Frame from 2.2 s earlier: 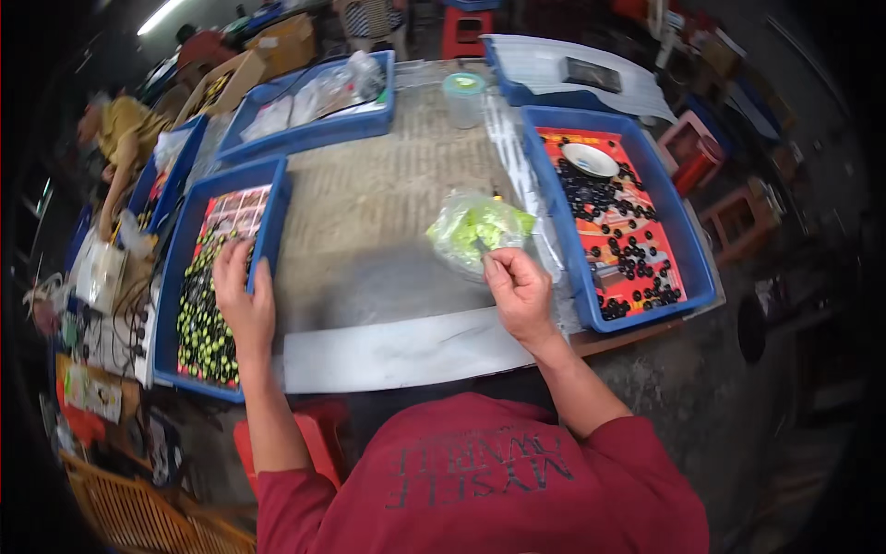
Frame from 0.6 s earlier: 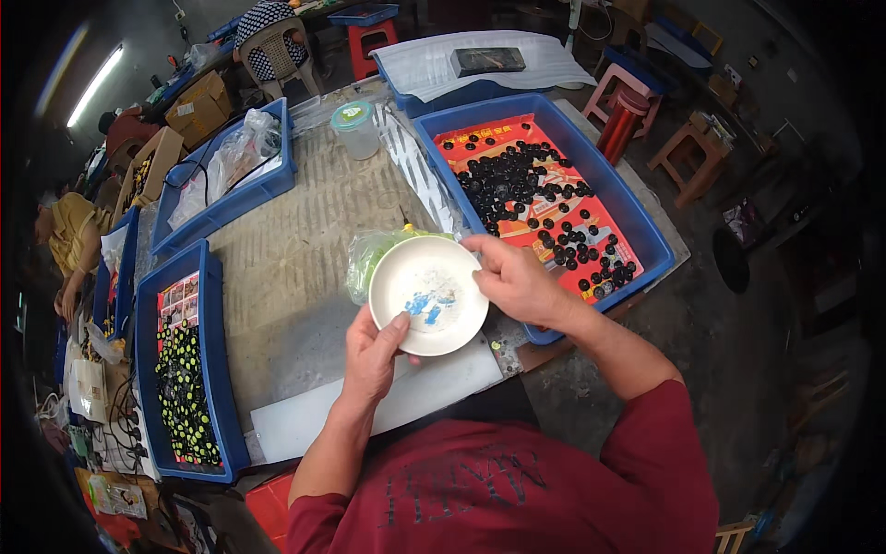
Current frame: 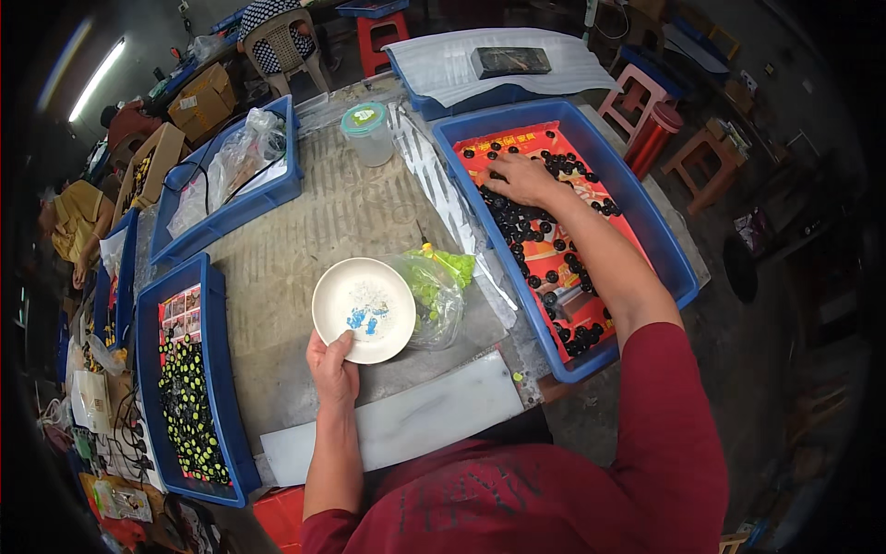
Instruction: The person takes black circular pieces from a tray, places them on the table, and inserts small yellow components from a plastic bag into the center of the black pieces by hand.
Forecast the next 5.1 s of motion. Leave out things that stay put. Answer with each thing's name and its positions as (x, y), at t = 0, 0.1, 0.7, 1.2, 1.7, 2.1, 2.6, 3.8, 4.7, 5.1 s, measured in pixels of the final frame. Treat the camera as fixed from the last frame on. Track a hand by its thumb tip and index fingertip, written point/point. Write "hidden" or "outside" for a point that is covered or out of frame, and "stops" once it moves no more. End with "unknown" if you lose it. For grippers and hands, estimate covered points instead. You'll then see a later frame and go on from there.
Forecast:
small white dish with blue pattern: (363, 310) (361, 309) (364, 312) (367, 311) (366, 315) (379, 315) stops
pile of black circular pieces: (533, 208) (532, 211) (559, 239) (559, 258) (564, 270) (562, 274) (577, 272) (576, 273) (589, 280) (589, 281)
right hand: (488, 182)/(493, 171) (483, 190)/(484, 175) (534, 255)/(522, 235) (494, 225)/(486, 211) (527, 257)/(523, 249) (471, 170)/(466, 158) (541, 209)/(542, 200) (583, 241)/(592, 236) (602, 214)/(601, 212) (582, 191)/(588, 192)

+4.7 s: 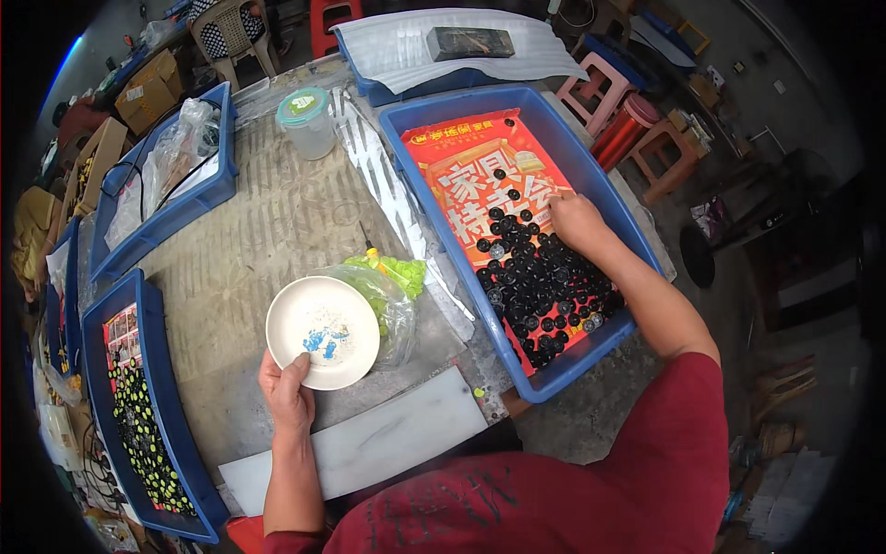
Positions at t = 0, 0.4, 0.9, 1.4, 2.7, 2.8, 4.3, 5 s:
small white dish with blue pattern: (323, 332) (319, 337) (321, 334) (324, 332) (319, 321) (318, 319) (311, 321) (307, 319)
pile of black circular pieces: (547, 278) (548, 282) (537, 287) (541, 289) (548, 308) (548, 308) (547, 296) (541, 295)
right hand: (560, 208)/(559, 205) (540, 185)/(547, 186) (490, 133)/(497, 125) (517, 236)/(508, 217) (536, 281)/(524, 265) (535, 272)/(523, 256) (581, 257)/(571, 241) (577, 267)/(574, 251)

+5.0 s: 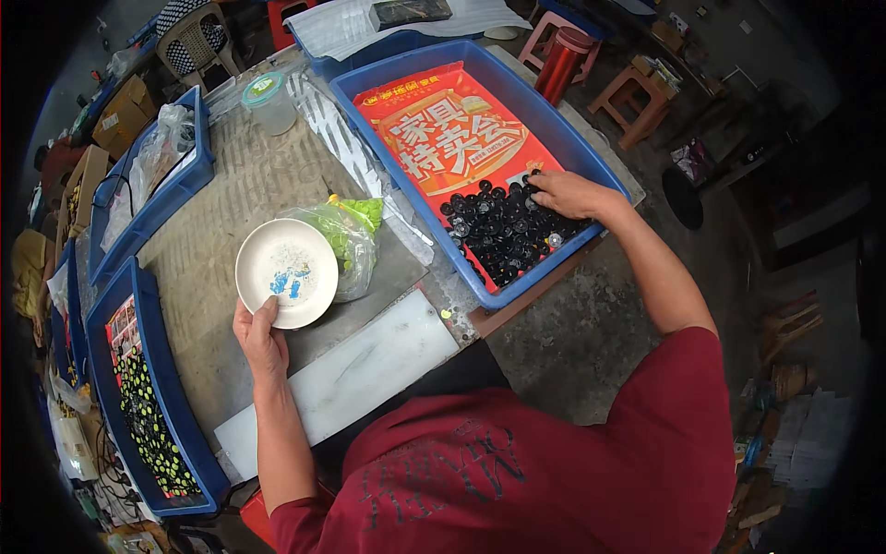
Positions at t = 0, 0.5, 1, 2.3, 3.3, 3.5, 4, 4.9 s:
small white dish with blue pattern: (287, 273) (332, 294) (398, 189) (454, 137) stops
left hand: (270, 301)/(267, 278) (304, 322)/(300, 287) (274, 332)/(300, 278) (283, 314)/(300, 296) (395, 323)/(390, 305) (403, 331)/(396, 306) (415, 332)/(411, 301) (411, 327)/(409, 304)
right hand: (538, 193)/(535, 181) (419, 261)/(414, 230) (441, 162)/(431, 155) (512, 166)/(511, 162) (395, 333)/(390, 329) (397, 332)/(393, 324) (400, 335)/(400, 320) (399, 330)/(401, 322)

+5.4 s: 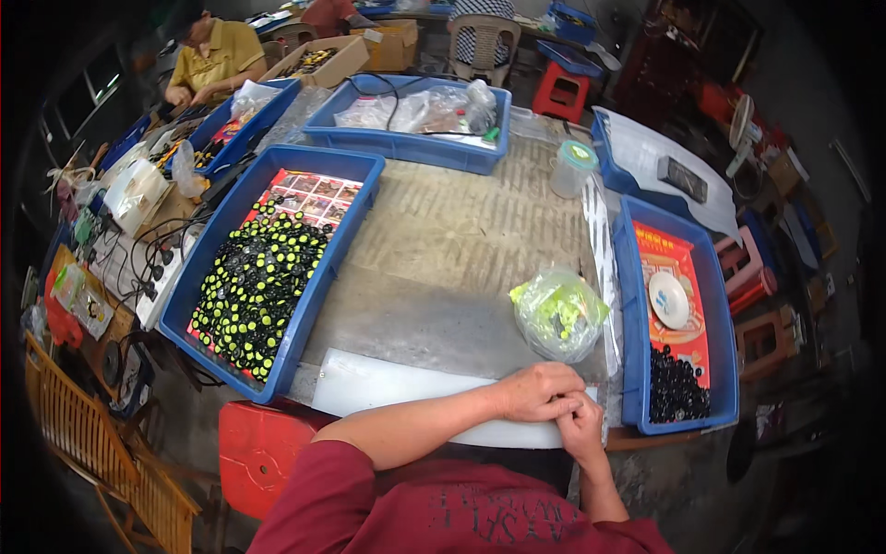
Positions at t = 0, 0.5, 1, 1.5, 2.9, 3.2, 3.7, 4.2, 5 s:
clear plastic bag of yellow components: (559, 314) (559, 314) (558, 310) (554, 310) (566, 292) (556, 299) (544, 307) (538, 306) (547, 292)
left hand: (574, 404)/(580, 388) (565, 389)/(569, 376) (534, 338)/(545, 317) (527, 330)/(529, 318) (542, 282)/(550, 257) (527, 294)/(540, 267) (520, 303)/(530, 279) (514, 306)/(526, 288) (521, 281)/(527, 252)
right hand: (559, 400)/(559, 397) (560, 395)/(559, 386) (560, 392)/(559, 384) (585, 341)/(594, 328) (610, 293)/(608, 279) (601, 291)/(602, 279) (577, 300)/(598, 286) (580, 299)/(580, 290) (587, 290)/(590, 276)

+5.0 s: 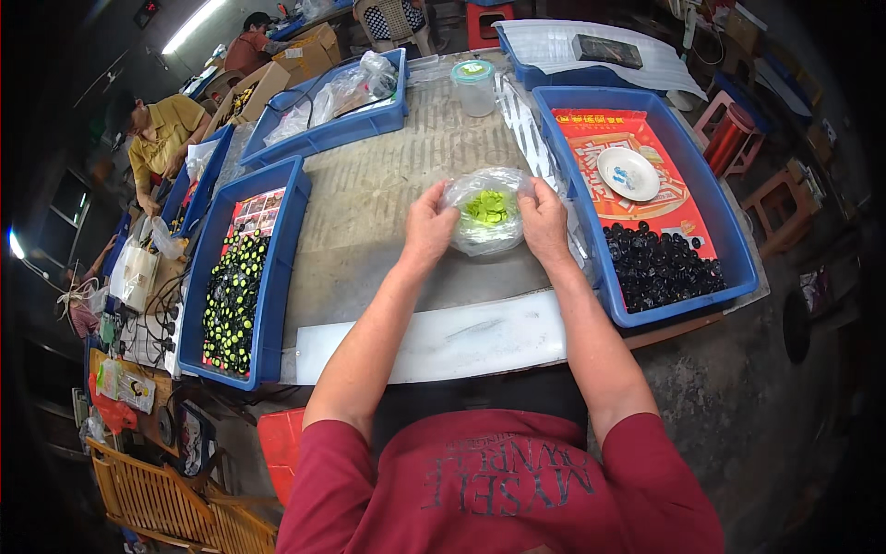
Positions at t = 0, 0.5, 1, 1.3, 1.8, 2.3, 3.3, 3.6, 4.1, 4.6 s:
clear plastic bag of yellow components: (487, 212) (485, 216) (488, 219) (487, 222) (489, 222) (495, 219) (504, 217) (504, 218) (485, 227) (485, 227)
left hand: (452, 210)/(452, 181) (445, 232)/(434, 198) (496, 260)/(497, 241) (497, 267)/(496, 247) (500, 264)/(500, 244) (486, 252)/(484, 238) (243, 306)/(238, 298) (260, 290)/(250, 277) (406, 312)/(403, 293) (412, 325)/(413, 309)
right hand: (525, 194)/(526, 180) (520, 197)/(530, 177) (522, 197)/(532, 176) (521, 198)/(531, 178) (526, 199)/(533, 182) (536, 196)/(540, 179) (541, 190)/(541, 178) (541, 193)/(543, 179) (530, 198)/(541, 178) (611, 239)/(626, 208)

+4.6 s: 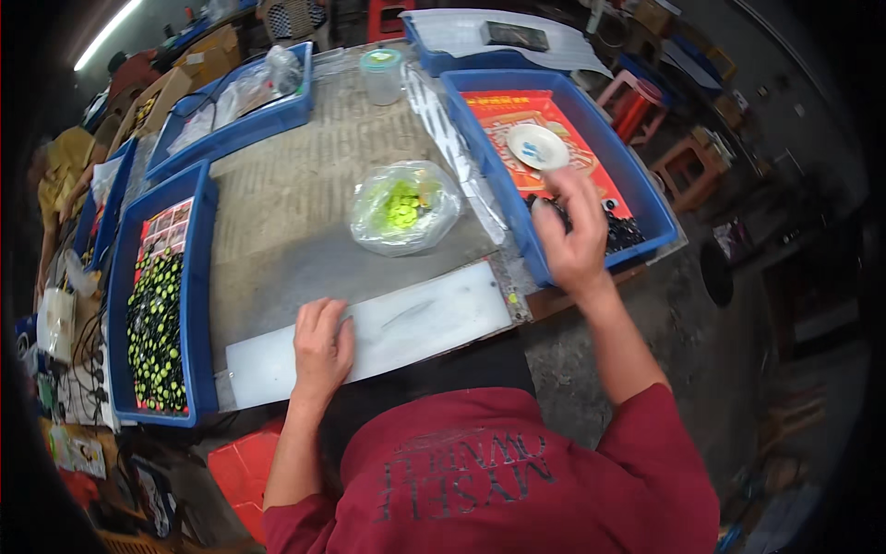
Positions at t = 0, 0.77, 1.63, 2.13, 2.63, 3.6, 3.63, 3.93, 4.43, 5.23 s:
handful of black circular pieces: hidden (578, 217) (594, 193) (570, 163) (327, 201) (319, 243) (318, 242) (311, 245) (319, 241) (319, 241)
right hand: (540, 206)/(551, 175) (572, 230)/(563, 197) (590, 192)/(588, 183) (563, 167)/(563, 170) (325, 203)/(326, 202) (307, 220)/(310, 215) (308, 219)/(310, 215) (301, 214)/(306, 206) (312, 196)/(307, 198) (340, 165)/(324, 174)

